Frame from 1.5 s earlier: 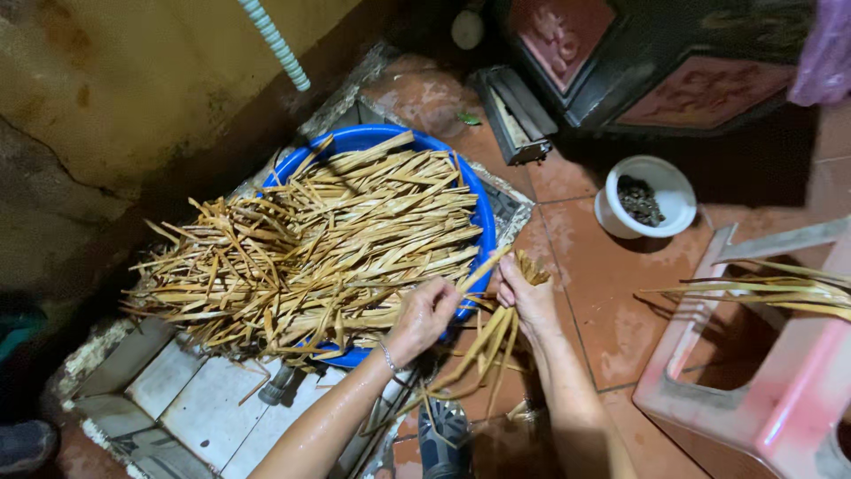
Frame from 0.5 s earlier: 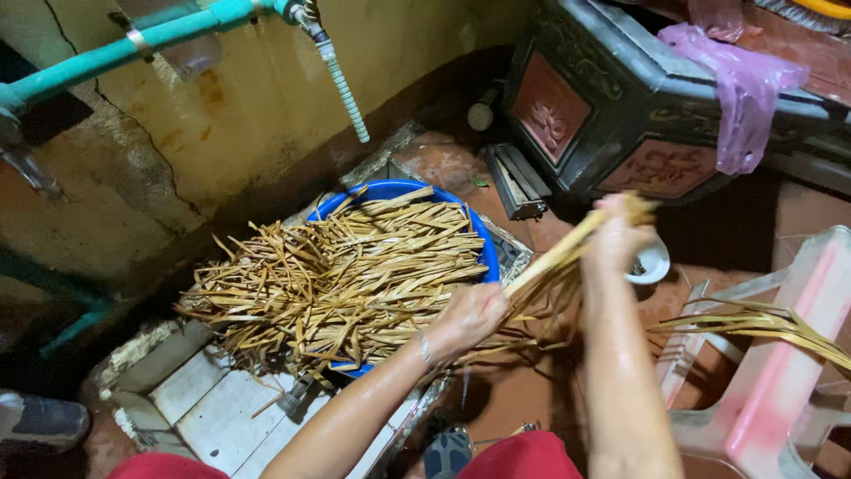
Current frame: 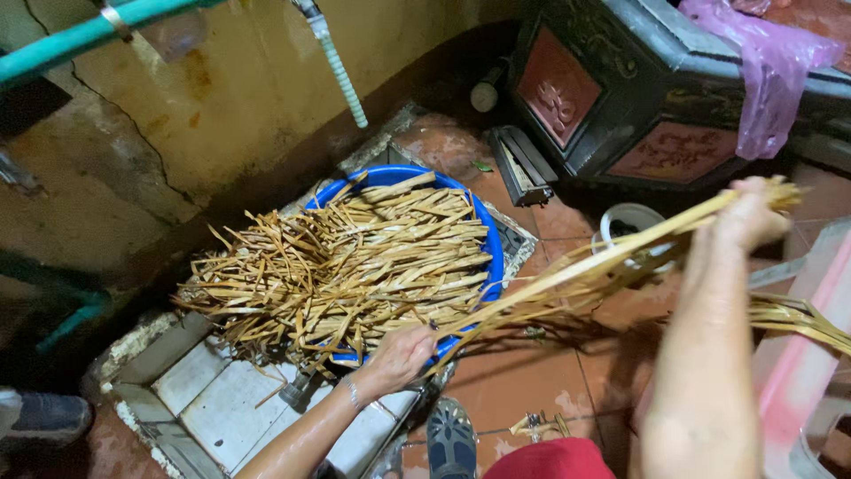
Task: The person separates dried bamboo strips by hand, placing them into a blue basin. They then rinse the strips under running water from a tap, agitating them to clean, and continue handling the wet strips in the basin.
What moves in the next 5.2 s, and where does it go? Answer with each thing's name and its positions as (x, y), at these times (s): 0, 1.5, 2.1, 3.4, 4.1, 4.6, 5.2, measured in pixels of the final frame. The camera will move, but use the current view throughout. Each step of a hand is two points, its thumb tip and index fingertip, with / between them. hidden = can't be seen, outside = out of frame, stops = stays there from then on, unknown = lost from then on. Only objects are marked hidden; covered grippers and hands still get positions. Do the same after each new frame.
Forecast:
bundle of long bamboo strips: (605, 266) (408, 279) (397, 330) (582, 316) (791, 356) (640, 286) (640, 286)
left hand: (430, 342)/(428, 348) (348, 290)/(349, 277) (365, 328)/(372, 306) (459, 285)/(463, 267) (444, 321)/(449, 306) (355, 360)/(345, 379) (352, 359)/(355, 361)
right hand: (746, 177)/(753, 184) (492, 211)/(484, 213) (422, 317)/(418, 303) (791, 326)/(773, 327) outside (640, 284)/(643, 279) (405, 367)/(387, 338)

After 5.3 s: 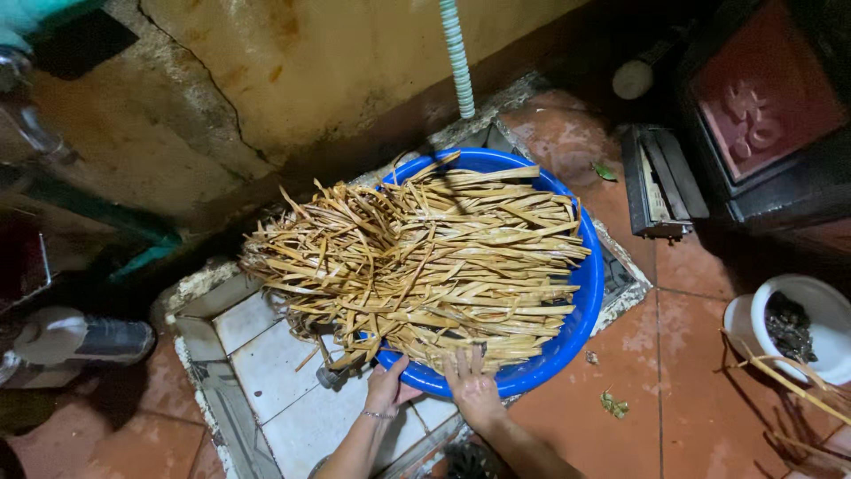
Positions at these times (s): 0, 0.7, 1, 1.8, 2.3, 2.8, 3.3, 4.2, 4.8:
blue plastic basin: (483, 274) (494, 280) (492, 287) (488, 268) (486, 276) (492, 280) (496, 262) (477, 252) (463, 259)
large pile of bamboo strips: (415, 270) (423, 274) (420, 277) (426, 274) (436, 301) (446, 311) (451, 303) (462, 315) (463, 324)
left hand: (406, 358)/(408, 358) (412, 365)/(418, 365) (418, 376)/(428, 387) (445, 253)/(414, 209) (467, 306)/(472, 301) (464, 298)/(472, 294) (481, 276)/(497, 268) (506, 291)/(522, 279) (499, 300)/(515, 287)
right hand: (461, 384)/(450, 356) (479, 396)/(469, 388) (485, 404)/(475, 396) (486, 374)/(478, 365) (492, 381)/(486, 370) (504, 391)/(503, 376) (533, 356)/(510, 345) (555, 327)/(500, 314) (509, 318)/(478, 300)

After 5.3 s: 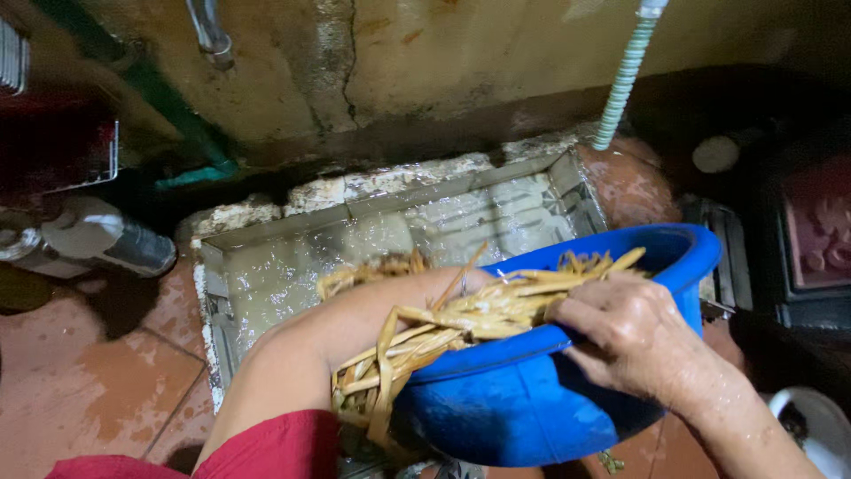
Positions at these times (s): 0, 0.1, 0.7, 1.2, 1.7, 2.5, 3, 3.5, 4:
blue plastic basin: (552, 343) (551, 349) (586, 342) (593, 375) (676, 329) (686, 308) (513, 290) (521, 278) (518, 285)
large pile of bamboo strips: (459, 319) (467, 315) (515, 371) (527, 388) (587, 368) (578, 313) (465, 289) (481, 272) (442, 293)
left hand: (536, 284)/(553, 271) (546, 264)/(564, 251) (568, 383)/(590, 378) (589, 406)/(606, 401) (627, 348)/(645, 341) (609, 315)/(613, 305) (516, 296)/(509, 298) (499, 305)/(513, 259) (444, 291)/(441, 267)
right hand: (566, 351)/(560, 322) (576, 352)/(571, 323) (642, 463)/(654, 382) (738, 415)/(744, 413) (796, 330)/(841, 309) (849, 432)/outside (571, 400)/(562, 404) (541, 415)/(542, 424) (519, 430)/(522, 403)

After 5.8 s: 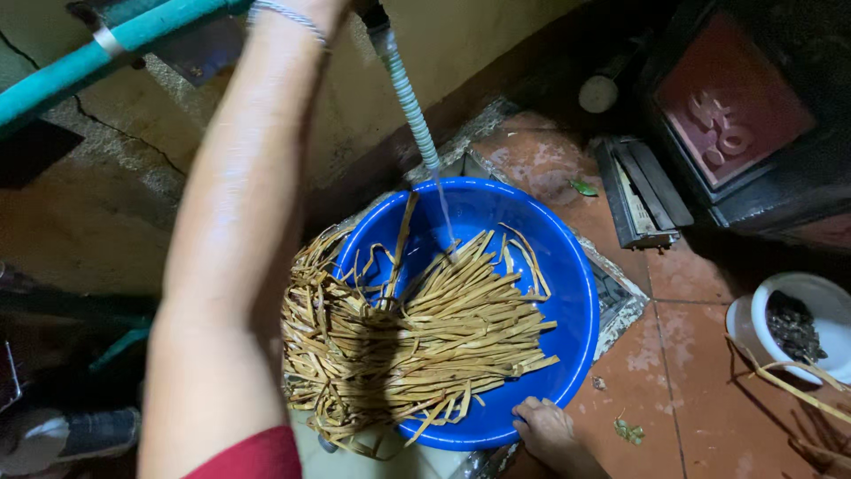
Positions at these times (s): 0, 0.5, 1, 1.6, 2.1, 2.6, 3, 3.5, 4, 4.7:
thin bunch of bamboo strips: hidden hidden hidden (482, 317) (511, 360) (522, 316) (540, 295) (574, 317) (593, 330) (615, 341)
right hand: (516, 423)/(514, 413) (522, 419)/(523, 412) (518, 418)/(517, 410) (507, 373)/(498, 373) (548, 320)/(534, 300) (551, 281)/(525, 274) (615, 183)/(595, 198) (717, 210)/(727, 229) (830, 242)/(819, 245) (698, 275)/(692, 277)

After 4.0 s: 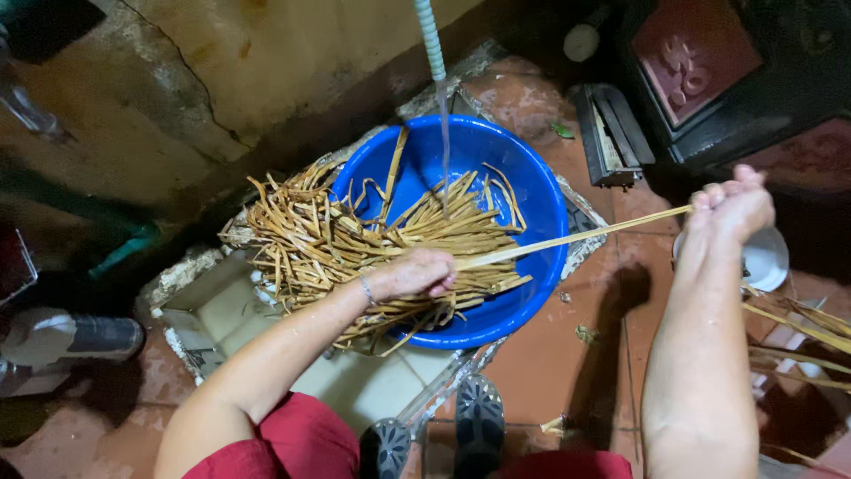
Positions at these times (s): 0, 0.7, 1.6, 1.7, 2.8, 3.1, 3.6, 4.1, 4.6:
thin bunch of bamboo strips: (565, 239) (583, 247) (474, 215) (476, 206) (442, 164) (480, 180) (589, 183) (463, 181) (464, 206)
left hand: (447, 271)/(442, 287) (432, 270)/(431, 270) (441, 263)/(446, 255) (446, 243)/(456, 225) (419, 186)/(424, 202) (406, 236)/(407, 246) (410, 238)/(411, 231) (421, 208)/(421, 210) (450, 265)/(451, 266)
right hand: (759, 175)/(751, 176) (653, 187)/(648, 190) (504, 158)/(496, 155) (489, 159)/(482, 158) (466, 97)/(461, 97) (569, 94)/(557, 100) (695, 82)/(680, 87) (486, 179)/(487, 190) (473, 130)/(468, 138)

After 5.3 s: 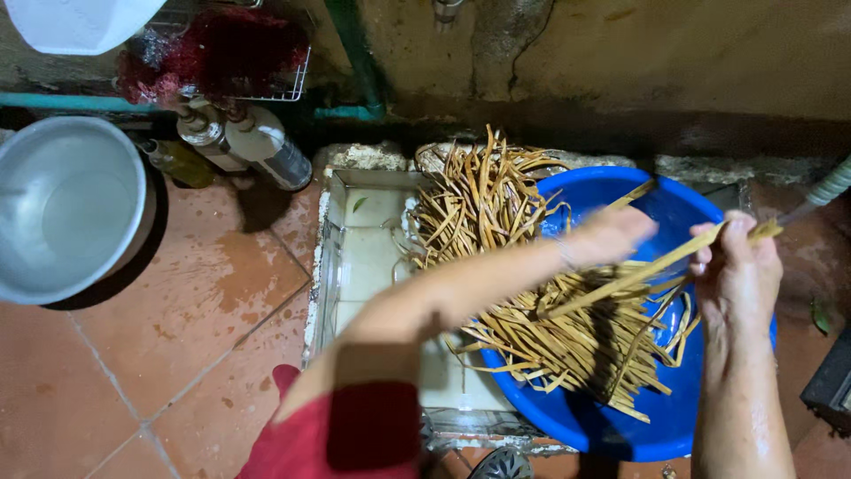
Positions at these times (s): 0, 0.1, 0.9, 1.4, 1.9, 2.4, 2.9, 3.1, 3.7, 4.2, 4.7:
thin bunch of bamboo strips: (638, 275) (649, 285) (698, 268) (710, 304) (756, 374) (839, 427) (744, 407) (675, 349) (639, 292) (644, 300) (690, 278)
left hand: (649, 230)/(643, 235) (693, 257)/(683, 265) (688, 286)/(682, 296) (646, 332)/(630, 335) (585, 376)/(578, 373) (549, 310)/(555, 310) (567, 281)/(566, 278) (608, 250)/(599, 247) (583, 321)/(592, 300) (661, 202)/(685, 237) (680, 227)/(691, 232)
right hand: (733, 219)/(731, 216) (720, 235)/(718, 231) (735, 224)/(740, 236) outside/(843, 255) outside outside (785, 330)/(790, 333) (675, 298)/(659, 305) (700, 231)/(701, 215) (680, 254)/(692, 240) (680, 271)/(676, 262)

